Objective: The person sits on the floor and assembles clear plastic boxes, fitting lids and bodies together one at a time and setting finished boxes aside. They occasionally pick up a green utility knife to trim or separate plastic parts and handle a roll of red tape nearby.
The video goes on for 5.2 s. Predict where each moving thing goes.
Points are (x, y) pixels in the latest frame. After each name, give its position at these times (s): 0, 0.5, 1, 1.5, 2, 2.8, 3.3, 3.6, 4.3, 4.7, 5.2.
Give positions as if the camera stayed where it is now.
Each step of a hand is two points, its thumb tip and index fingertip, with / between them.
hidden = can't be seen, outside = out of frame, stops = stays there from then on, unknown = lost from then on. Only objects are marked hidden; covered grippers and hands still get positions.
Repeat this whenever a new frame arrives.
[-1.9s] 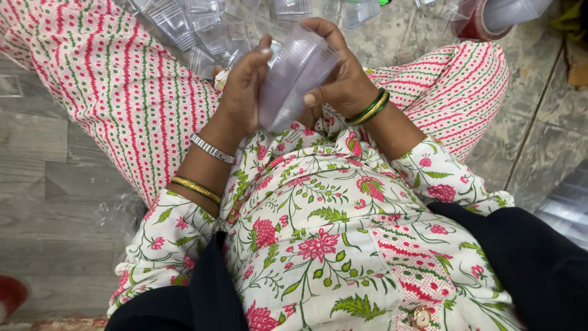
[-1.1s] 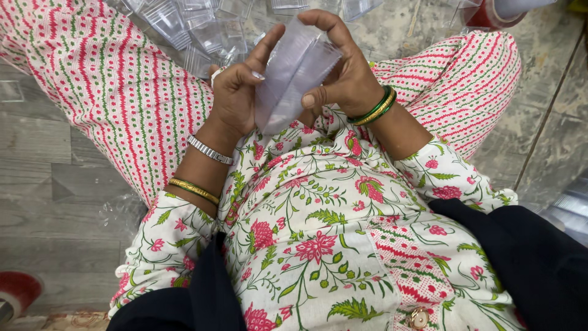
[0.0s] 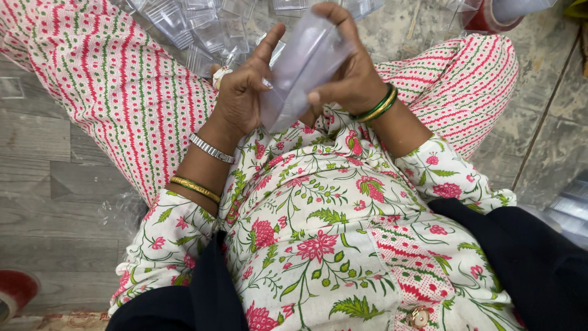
stack of clear plastic cups: (303, 72) (301, 94) (293, 49) (277, 54) (271, 53) (276, 35) (269, 33) stops
green utility knife: outside outside outside hidden hidden (364, 19) (333, 39) (333, 42) (318, 68) (317, 66) (316, 63)
left hand: (263, 78)/(286, 52) (224, 35)/(227, 29) (306, 83)/(279, 17) (261, 52)/(277, 34) (239, 40)/(282, 37) (290, 60)/(254, 16) (285, 54)/(244, 12) (280, 53)/(241, 12) (270, 61)/(249, 10) stops
right hand: (313, 96)/(323, 11) (318, 112)/(294, 46) (317, 89)/(311, 12) unknown

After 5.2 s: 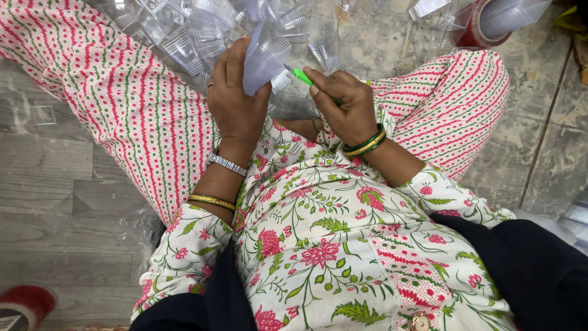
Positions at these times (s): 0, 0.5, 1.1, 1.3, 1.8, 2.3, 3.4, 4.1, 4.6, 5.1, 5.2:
stack of clear plastic cups: (264, 58) (264, 58) (273, 59) (292, 67) (277, 71) (270, 68) (272, 66) (322, 57) (362, 50) (416, 57) (492, 53)
green utility knife: (309, 81) (311, 78) (310, 75) (315, 71) (324, 59) (298, 78) (362, 23) (368, 36) stops
left hand: (265, 81)/(244, 38) (268, 82)/(245, 37) (284, 75)/(252, 40) (258, 63)/(267, 47) (240, 53)/(284, 50) (235, 56)/(277, 51) (238, 56)/(278, 47) (235, 54)/(287, 57) (244, 62)/(274, 62) (238, 64)/(266, 63) (236, 64)/(261, 62)
right hand: (314, 91)/(309, 70) (319, 88)/(312, 67) (298, 93)/(313, 38) (298, 94)/(309, 40) (313, 73)/(308, 50) (309, 89)/(301, 68) (360, 34)/(374, 5) (332, 65)/(338, 9) (394, 37)/(359, 20) (452, 52)/(414, 24) (520, 34)/(504, 16)

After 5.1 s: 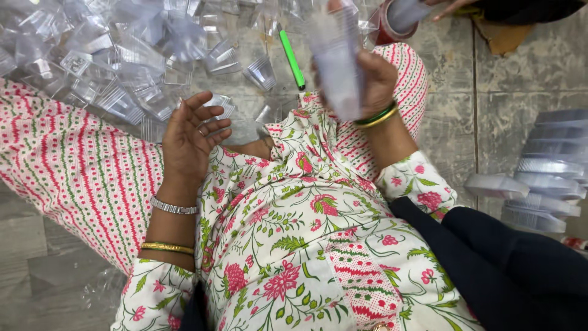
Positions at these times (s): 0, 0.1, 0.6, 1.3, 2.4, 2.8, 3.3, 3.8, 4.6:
stack of clear plastic cups: (337, 63) (406, 44) (436, 85) (482, 149) stops
stack of clear plastic cups: (260, 73) (260, 73) (260, 73) (264, 70) (210, 99) (215, 103) (200, 82) (216, 91) (228, 79)
clear plastic cup: (221, 59) (221, 59) (221, 59) (221, 59) (221, 59) (221, 59) (221, 59) (244, 57) hidden
left hand: (178, 104)/(208, 96) (176, 103)/(203, 96) (181, 101)/(198, 96) (200, 105)/(213, 101) (233, 113)/(223, 79) (230, 111)/(224, 83) (210, 67)/(218, 71) (245, 83)/(234, 74) (238, 98)/(231, 60)
right hand: (372, 51)/(333, 33) (427, 23)/(411, 10) (456, 158)/(451, 143) (274, 74)/(265, 60) (266, 90)/(246, 69) (266, 81)/(259, 77) (255, 40)/(261, 38) (260, 57)/(261, 49) unknown

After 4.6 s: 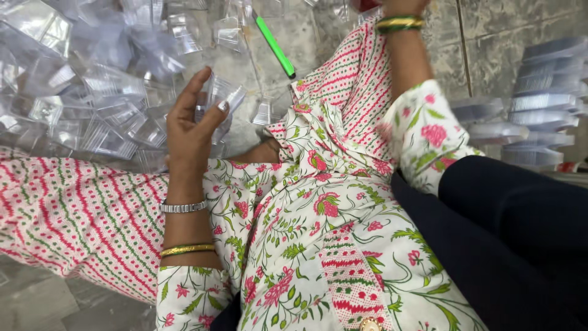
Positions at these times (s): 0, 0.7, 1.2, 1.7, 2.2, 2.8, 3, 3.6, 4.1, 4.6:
stack of clear plastic cups: (219, 103) (227, 104) (221, 100) (207, 100) (185, 99) (182, 102) (182, 100) (184, 99) (227, 110) (214, 107)
clear plastic cup: (228, 34) (228, 34) (228, 34) (228, 34) (234, 73) hidden hidden hidden hidden hidden
left hand: (223, 109)/(207, 71) (231, 101)/(218, 66) (231, 102)/(216, 69) (211, 89)/(184, 70) (179, 79)/(161, 77) (172, 79)/(164, 70) (171, 81)/(164, 70) (168, 77)/(168, 70) (230, 94)/(213, 80) (206, 77)/(208, 81)

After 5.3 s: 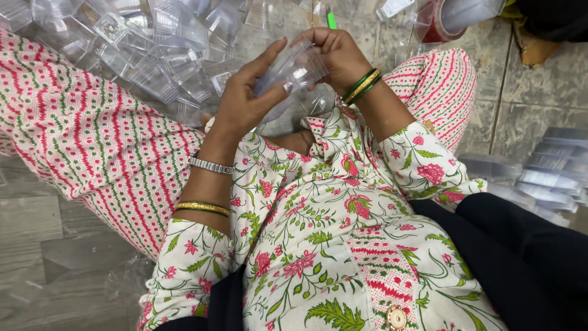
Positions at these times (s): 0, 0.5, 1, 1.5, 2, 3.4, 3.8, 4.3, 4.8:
stack of clear plastic cups: (289, 78) (287, 79) (252, 72) (253, 77) (263, 89) (238, 70) (240, 65) (234, 67) (288, 85)
clear plastic cup: hidden hidden (315, 99) (315, 99) (315, 99) (315, 99) (315, 99) (282, 88) (305, 68)
left hand: (287, 90)/(283, 44) (288, 89)/(288, 50) (260, 55)/(242, 30) (259, 52)/(247, 33) (280, 72)/(268, 46) (235, 41)/(217, 20) (236, 41)/(219, 20) (233, 39)/(217, 20) (290, 89)/(278, 46)
right hand: (302, 58)/(295, 45) (304, 64)/(295, 52) (353, 11)/(353, 6) (323, 16)/(325, 16) (309, 31)/(307, 34) (324, 13)/outside (332, 9)/(334, 6) (295, 97)/(299, 92) (309, 50)/(306, 48)

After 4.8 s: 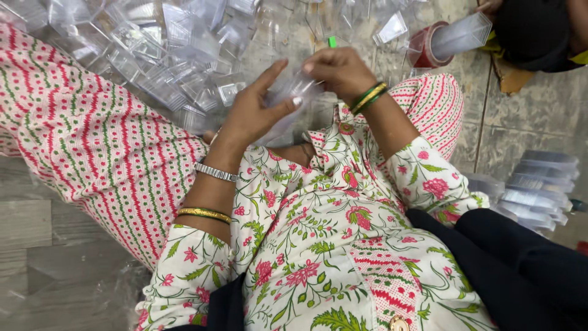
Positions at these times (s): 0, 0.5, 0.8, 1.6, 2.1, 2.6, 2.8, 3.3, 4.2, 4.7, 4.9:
stack of clear plastic cups: (288, 99) (271, 89) (280, 105) (325, 97) (406, 95) (433, 127) (444, 140) (471, 173) stops
short stack of clear plastic cups: hidden hidden hidden hidden hidden hidden hidden hidden (279, 65) (278, 83) (270, 97)
left hand: (290, 103)/(280, 63) (240, 59)/(265, 51) (263, 72)/(278, 57) (213, 91)/(242, 68) (153, 91)/(154, 76) (122, 60)/(68, 51) (122, 37)/(63, 30) (233, 48)/(218, 32) (235, 120)/(221, 89) (274, 106)/(257, 57) (281, 121)/(266, 74)
right hand: (309, 68)/(306, 67) (296, 16)/(295, 18) (308, 67)/(310, 71) (345, 70)/(318, 54) (446, 80)/(405, 70) (419, 166)/(427, 160) (426, 150)/(436, 142) (269, 143)/(258, 130) (294, 51)/(296, 35) (294, 65)/(285, 65) (283, 82)/(275, 83)

